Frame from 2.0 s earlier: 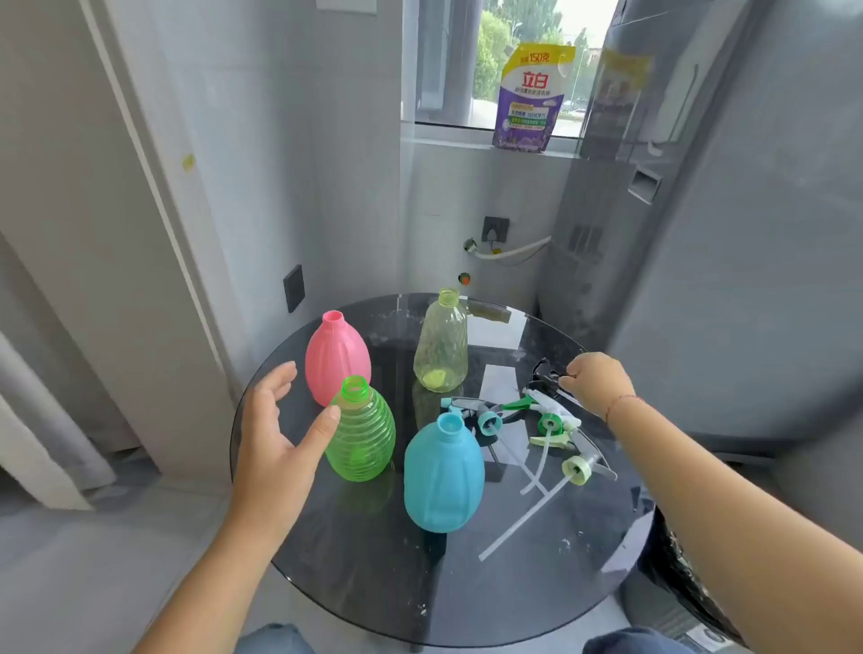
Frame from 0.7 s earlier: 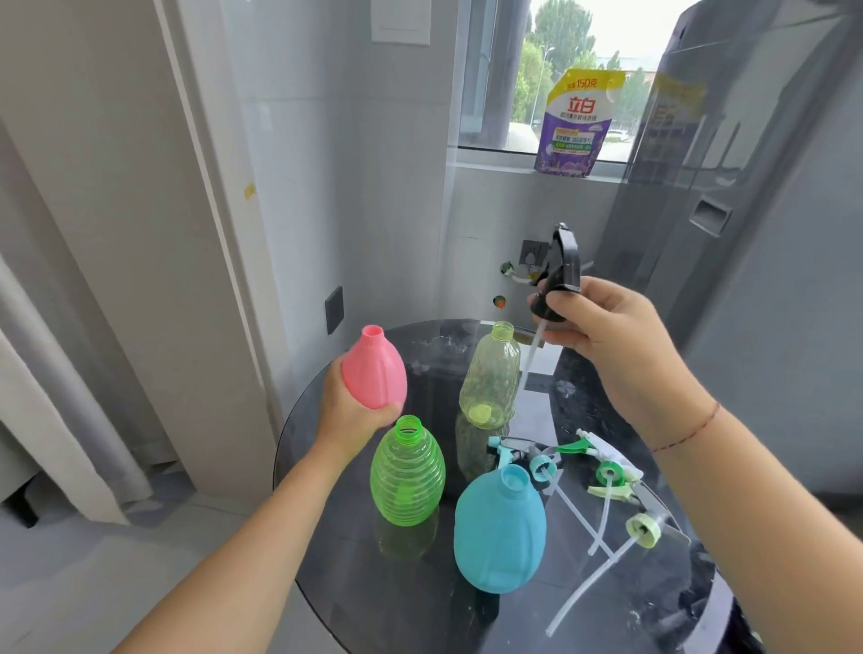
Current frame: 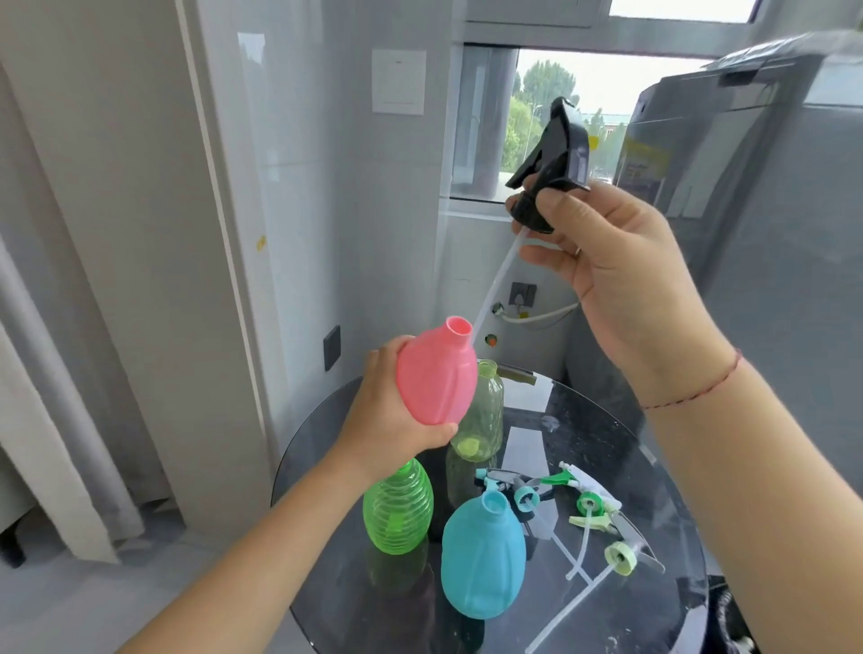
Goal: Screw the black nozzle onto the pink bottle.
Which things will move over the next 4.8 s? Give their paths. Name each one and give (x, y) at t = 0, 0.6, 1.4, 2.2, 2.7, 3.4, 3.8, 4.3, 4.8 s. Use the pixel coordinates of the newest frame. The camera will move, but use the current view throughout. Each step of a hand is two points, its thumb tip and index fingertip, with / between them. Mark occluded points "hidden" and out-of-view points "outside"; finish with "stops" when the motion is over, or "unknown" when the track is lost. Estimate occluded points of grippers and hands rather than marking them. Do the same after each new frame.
pink bottle: (437, 373) (462, 367) (479, 446) (518, 414) (537, 417) (558, 481) (538, 423) (516, 407) (378, 385)
black spray nozzle: (553, 164) (520, 236) (496, 296) (523, 269) (528, 281) (542, 302) (563, 302) (548, 274) (385, 310)
left hand: (462, 432)/(425, 340) (490, 428)/(451, 335) (472, 454)/(524, 422) (514, 419)/(555, 393) (573, 464)/(543, 377) (534, 516)/(579, 460) (597, 477)/(520, 405) (549, 466)/(511, 358) (394, 413)/(376, 359)
right hand: (541, 197)/(527, 193) (513, 268)/(502, 251) (516, 322)/(470, 327) (546, 288)/(500, 292) (546, 303)/(511, 311) (555, 325)/(530, 353) (545, 315)/(530, 342) (535, 288)/(505, 317) (374, 369)/(377, 347)

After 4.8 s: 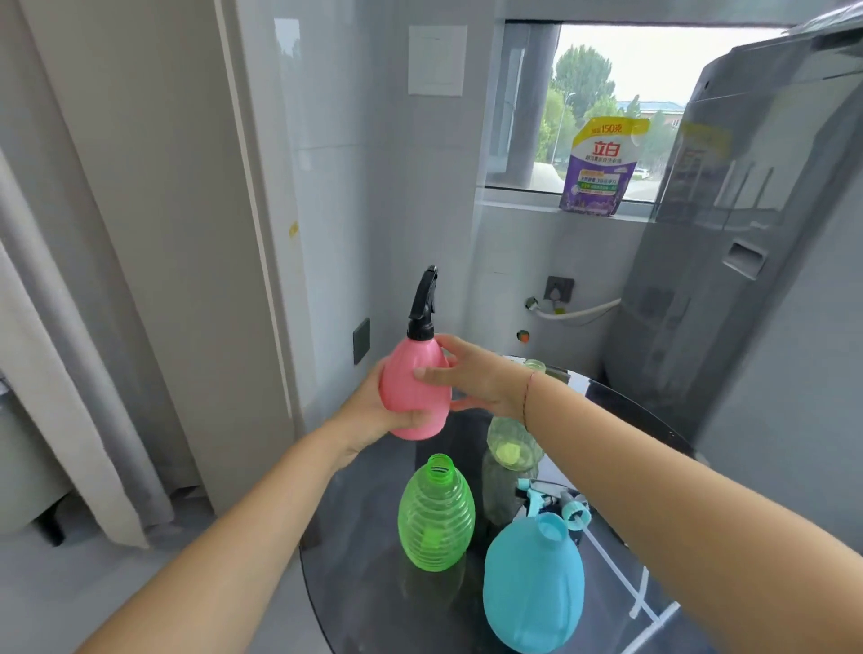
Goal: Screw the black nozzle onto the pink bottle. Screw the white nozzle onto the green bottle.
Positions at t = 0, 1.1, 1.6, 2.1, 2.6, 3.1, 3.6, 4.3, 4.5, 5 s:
pink bottle: (415, 386) (384, 412) stops
black spray nozzle: (423, 303) (389, 342) stops
green ribbed bottle: (436, 514) (436, 514) (431, 498) (456, 454) (471, 439) (521, 426) (526, 414) (532, 448) (519, 441) (547, 400)
white spray nozzle with green trigger: (649, 512) (649, 512) (649, 512) (631, 498) (650, 415) (716, 200) (605, 291) (641, 298) (673, 314) (635, 306)
left hand: (434, 418)/(413, 357) (404, 482)/(369, 410) (464, 551)/(428, 471) (493, 502)/(452, 422) (504, 485)/(471, 409) (549, 478)/(518, 390) (561, 462)/(527, 378) (525, 407)/(621, 454) (513, 398)/(635, 456) (601, 458)/(531, 360)
right hand: (412, 368)/(414, 344) (545, 379)/(527, 375) (686, 506)/(671, 502) (620, 496)/(664, 520) (650, 423)/(668, 469) (705, 213)/(676, 220) (597, 302)/(585, 303) (611, 341)/(555, 331) (622, 346)/(563, 326) (592, 337)/(593, 329)

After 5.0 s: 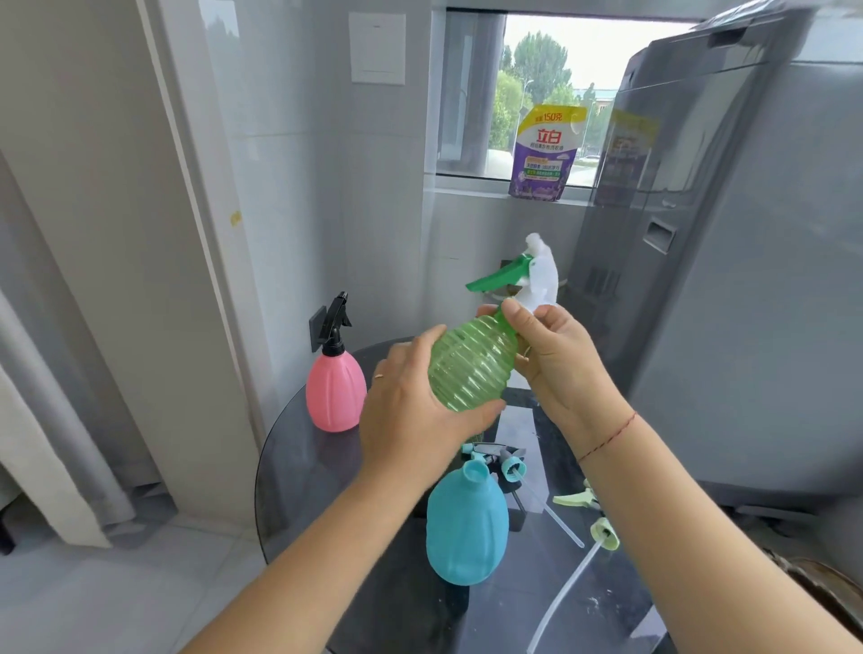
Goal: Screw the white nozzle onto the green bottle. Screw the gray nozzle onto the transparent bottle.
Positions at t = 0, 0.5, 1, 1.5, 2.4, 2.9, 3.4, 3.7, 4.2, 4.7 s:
green ribbed bottle: (471, 363) (495, 387) (489, 375) (488, 378) (480, 368) (423, 363) (390, 389) stops
white spray nozzle with green trigger: (533, 274) (534, 241) (553, 250) (554, 265) (527, 264) (429, 268) (405, 323) (399, 332) stops
left hand: (508, 405)/(453, 328) (473, 365)/(513, 360) (452, 341)/(508, 366) (480, 381)/(503, 364) (518, 410)/(460, 342) (468, 392)/(421, 343) (404, 407)/(364, 376) (403, 412)/(384, 381) (408, 418)/(387, 387) (440, 420)/(438, 397)
right hand: (500, 303)/(507, 298) (521, 280)/(481, 290) (515, 274)/(504, 285) (517, 281)/(497, 295) (503, 287)/(488, 304) (424, 301)/(419, 313) (381, 368)/(397, 352) (382, 375)/(398, 358) (395, 382)/(409, 362) (462, 347)/(474, 333)

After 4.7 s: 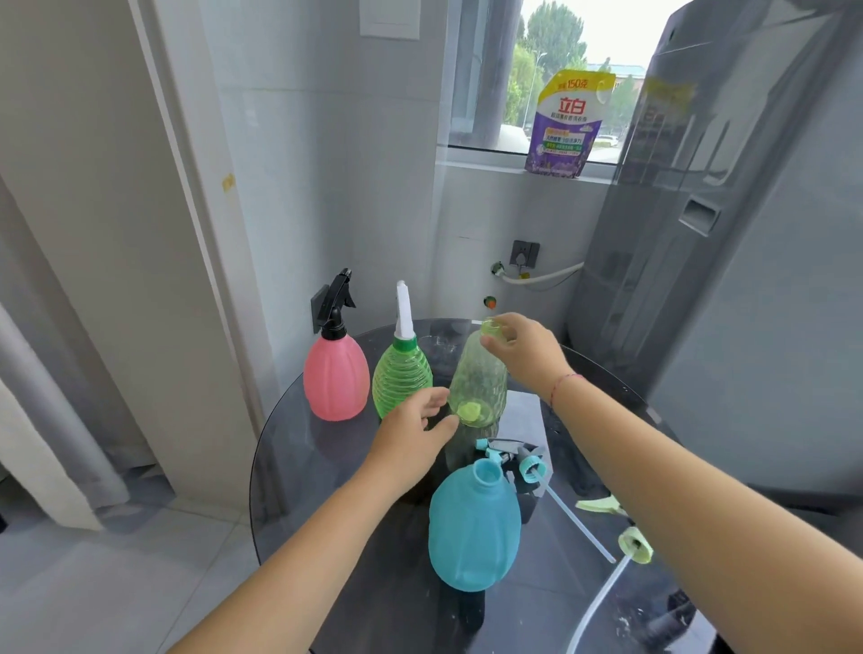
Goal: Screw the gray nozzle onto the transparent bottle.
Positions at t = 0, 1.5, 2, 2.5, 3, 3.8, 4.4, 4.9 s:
transparent pale green bottle: (479, 378) (648, 412) (603, 381) (478, 369) (455, 383) (481, 375) (487, 372) (533, 311)
gray spray nozzle with pale green trigger: (622, 525) (645, 545) (751, 364) outside outside (591, 241) (573, 244) (664, 175)
left hand: (456, 415)/(452, 389) (691, 492)/(616, 374) (644, 452)/(573, 347) (484, 425)/(455, 334) (454, 443)/(430, 351) (504, 424)/(468, 337) (499, 423)/(497, 345) (566, 356)/(484, 283)
right hand: (480, 335)/(493, 320) (630, 534)/(663, 551) (709, 368)/(705, 385) (730, 103)/(697, 123) (688, 120)/(669, 129) (552, 275)/(550, 278) (541, 287)/(514, 282) (588, 211)/(589, 227)

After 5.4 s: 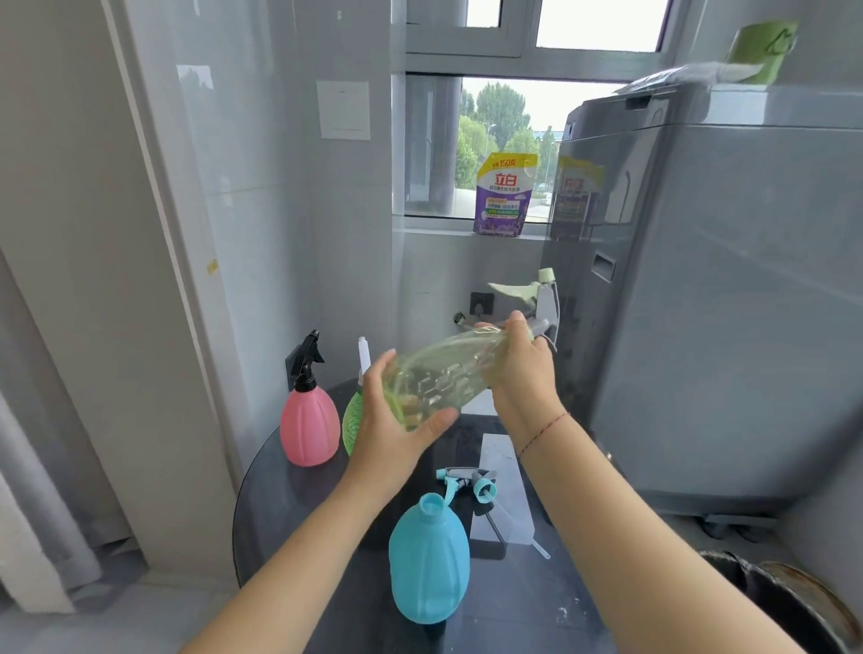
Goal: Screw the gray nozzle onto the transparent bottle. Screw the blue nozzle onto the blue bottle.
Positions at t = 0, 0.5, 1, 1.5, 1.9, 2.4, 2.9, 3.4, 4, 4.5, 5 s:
transparent pale green bottle: (442, 376) (451, 381) (443, 384) (456, 385) (464, 396) (455, 380) (429, 400) (435, 404) (443, 412) (436, 422) (436, 422)
gray spray nozzle with pale green trigger: (539, 303) (536, 305) (523, 304) (470, 273) (487, 286) (482, 286) (416, 305) (440, 327) (448, 347) stops
left hand: (454, 403)/(402, 348) (462, 428)/(420, 358) (454, 423)/(405, 366) (478, 432)/(448, 366) (481, 445)/(458, 375) (470, 430)/(443, 358) (452, 417)/(420, 376) (451, 420)/(417, 382) (447, 446)/(431, 415) (423, 439)/(416, 436) (457, 598)/(404, 492)
right hand: (512, 312)/(503, 326) (508, 317)/(499, 329) (501, 315)/(495, 337) (481, 306)/(456, 319) (478, 303)/(456, 321) (465, 308)/(454, 318) (465, 394)/(463, 359) (432, 434)/(444, 384) (437, 445)/(452, 402) (467, 450)/(491, 452) (465, 481)/(488, 491)

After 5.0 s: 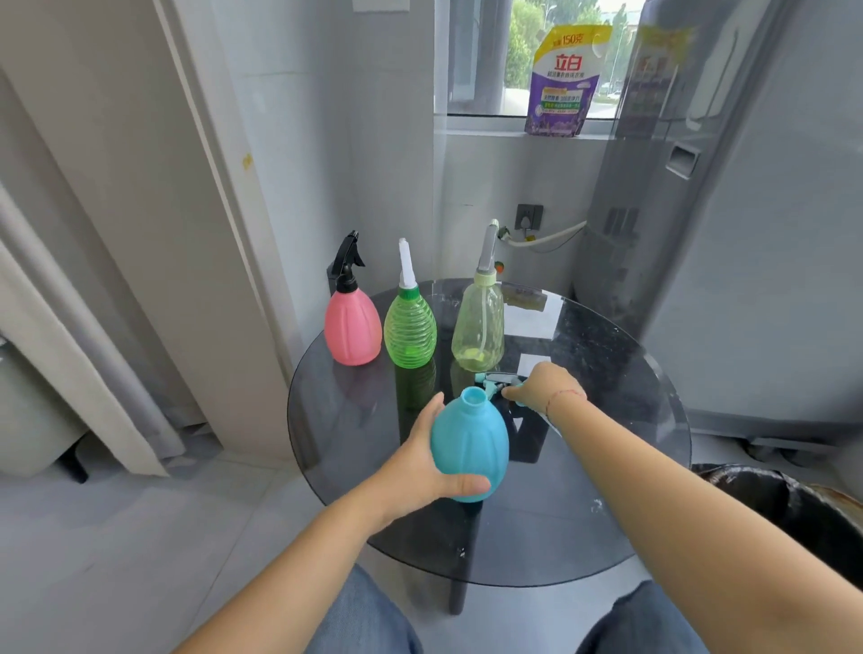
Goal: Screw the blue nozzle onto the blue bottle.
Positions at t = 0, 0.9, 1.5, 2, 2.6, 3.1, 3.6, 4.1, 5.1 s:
blue bottle: (469, 444) (504, 454) (506, 419) (489, 434) (517, 417) (519, 414) (521, 408) (526, 407) (544, 388)
blue and gray spray nozzle: (502, 384) (551, 227) (528, 311) (564, 308) (525, 307) (548, 315) (554, 309) (562, 319) (565, 302)
left hand: (496, 483)/(445, 391) (524, 486)/(495, 425) (521, 439)/(504, 394) (472, 405)/(555, 442) (549, 430)/(504, 387) (550, 430)/(498, 379) (558, 424)/(500, 381) (564, 451)/(498, 388) (574, 417)/(522, 357)
right hand: (505, 387)/(528, 397) (540, 255)/(553, 254) (513, 323)/(499, 331) (524, 330)/(486, 336) (509, 336)/(523, 336) (515, 345)/(529, 342) (516, 337)/(512, 341) (528, 339)/(531, 363) (540, 399)/(547, 358)

